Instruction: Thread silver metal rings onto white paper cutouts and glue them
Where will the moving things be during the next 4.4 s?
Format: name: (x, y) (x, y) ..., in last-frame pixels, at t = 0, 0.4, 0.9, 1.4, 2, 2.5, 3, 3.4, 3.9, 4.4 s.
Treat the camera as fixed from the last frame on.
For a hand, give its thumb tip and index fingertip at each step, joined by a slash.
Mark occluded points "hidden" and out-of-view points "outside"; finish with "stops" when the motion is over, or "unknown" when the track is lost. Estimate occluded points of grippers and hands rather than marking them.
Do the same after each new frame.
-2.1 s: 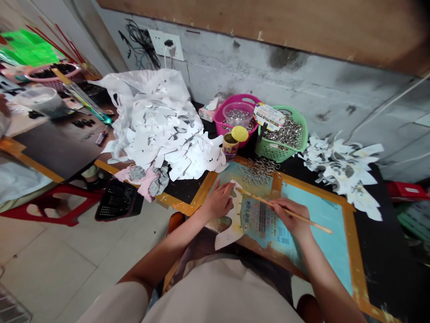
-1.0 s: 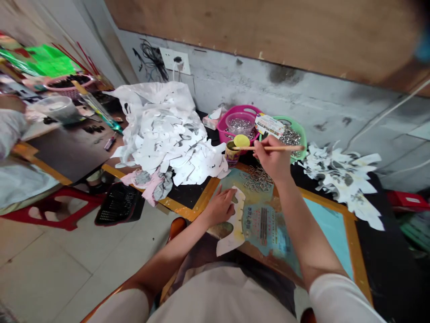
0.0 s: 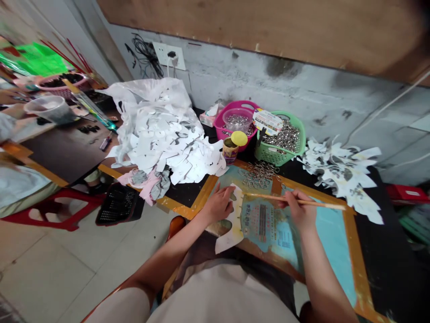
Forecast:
wooden glue brush: (293, 201) (292, 204) (327, 221) (427, 287) outside (395, 282) (373, 278) (379, 286) (381, 290) (387, 292)
white scalloped paper cutout: (236, 223) (236, 222) (236, 221) (263, 221) (330, 240) stops
silver metal ring: hidden hidden hidden hidden hidden hidden (270, 179) (292, 211) (300, 218) (295, 219)
left hand: (230, 202)/(237, 189) (230, 202)/(237, 189) (234, 222)/(233, 213) (260, 246)/(261, 252) (367, 310)/(368, 297) (271, 190)/(275, 190) (268, 182)/(270, 182) (294, 209)/(293, 210) (300, 215)/(301, 218) (259, 184)/(259, 183)
right hand: (283, 193)/(283, 202) (282, 197)/(283, 208) (330, 215)/(327, 217) outside/(422, 271) outside (376, 268)/(379, 262) (360, 270)/(363, 262) (367, 273)/(367, 266) (368, 275)/(366, 267) unknown

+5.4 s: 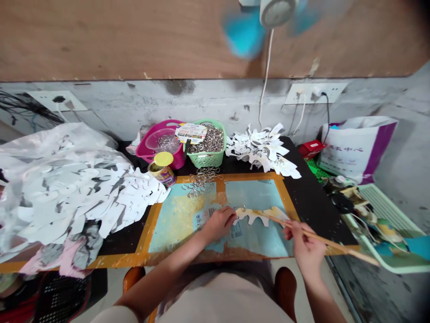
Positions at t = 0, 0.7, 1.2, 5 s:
wooden glue brush: (308, 233) (319, 234) hidden (295, 215)
left hand: (235, 216)/(238, 219) (253, 204)/(253, 205) (254, 206)/(258, 209) unknown
right hand: (294, 223)/(287, 223) (310, 221)/(306, 215) unknown

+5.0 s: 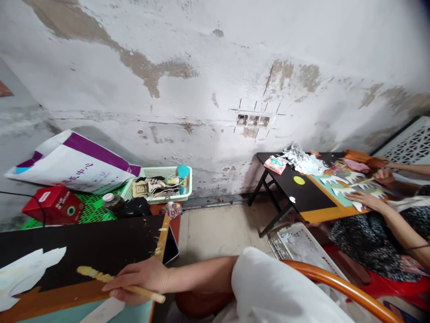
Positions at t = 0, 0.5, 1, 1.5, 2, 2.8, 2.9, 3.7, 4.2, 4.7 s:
wooden glue brush: (121, 284) (129, 284) (139, 284) (146, 283) (146, 283) (145, 283) (146, 282) (149, 279) (148, 281) (153, 277)

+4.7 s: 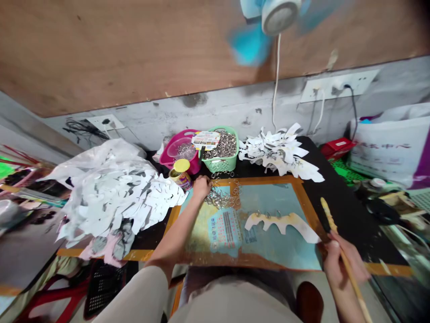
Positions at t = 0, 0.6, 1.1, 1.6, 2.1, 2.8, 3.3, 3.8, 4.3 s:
wooden glue brush: (345, 260) (342, 254) (343, 255) (344, 255) (344, 255) (343, 256) (331, 251) (229, 195) (180, 181)
silver metal ring: hidden (280, 205) (288, 211) stops
left hand: (210, 181)/(210, 180) (281, 209)/(282, 204) (286, 209)/(285, 209) (290, 208)/(286, 203) (292, 208)/(288, 205) (292, 208)/(287, 204) (268, 204)/(267, 207) (209, 214)/(208, 221) (200, 217)/(202, 227)
right hand: (331, 242)/(329, 233) (333, 242)/(330, 233) (334, 242)/(330, 234) (334, 242)/(329, 233) (335, 242)/(330, 233) (334, 242)/(330, 233) (321, 245)/(319, 231) (239, 195)/(226, 193) (182, 176)/(180, 178)

